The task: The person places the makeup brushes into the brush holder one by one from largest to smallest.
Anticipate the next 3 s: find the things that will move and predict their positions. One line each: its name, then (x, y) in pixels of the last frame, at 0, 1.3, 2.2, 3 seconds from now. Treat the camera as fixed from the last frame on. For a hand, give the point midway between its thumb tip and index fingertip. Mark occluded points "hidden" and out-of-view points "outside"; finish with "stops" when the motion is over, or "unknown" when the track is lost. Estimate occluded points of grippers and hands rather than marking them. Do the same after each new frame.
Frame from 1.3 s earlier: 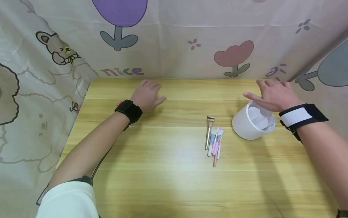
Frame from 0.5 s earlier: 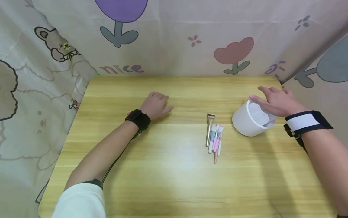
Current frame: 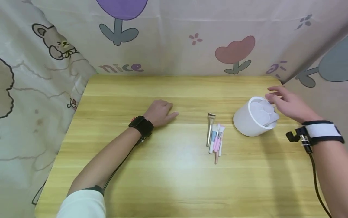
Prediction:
left hand: (177, 109) (202, 119) (209, 123) (212, 127)

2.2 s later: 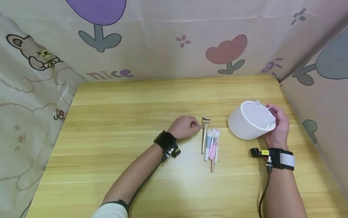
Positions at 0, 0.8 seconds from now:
right hand: (278, 108) (273, 113)

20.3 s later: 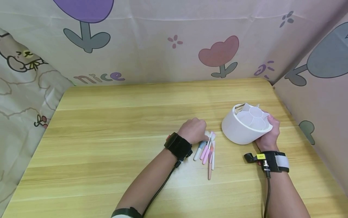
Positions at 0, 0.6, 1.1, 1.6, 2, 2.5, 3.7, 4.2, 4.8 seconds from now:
blue and white makeup brush: (201, 147) (207, 133) (209, 134) (210, 134) (210, 135) (210, 134) (212, 123) (216, 117) (219, 113)
left hand: (207, 140) (207, 136) (209, 139) (210, 139) (210, 139) (211, 139) (215, 126) (222, 117) (224, 111)

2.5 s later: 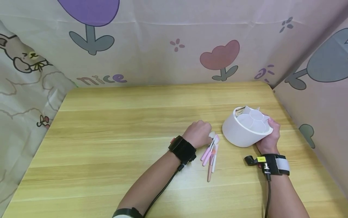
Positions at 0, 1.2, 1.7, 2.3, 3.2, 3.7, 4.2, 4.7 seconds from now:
blue and white makeup brush: (211, 136) (213, 125) (217, 119) (220, 115) (228, 114) (232, 113) (235, 110) (241, 112)
left hand: (212, 141) (216, 128) (223, 119) (225, 114) (232, 111) (235, 109) (237, 108) (242, 111)

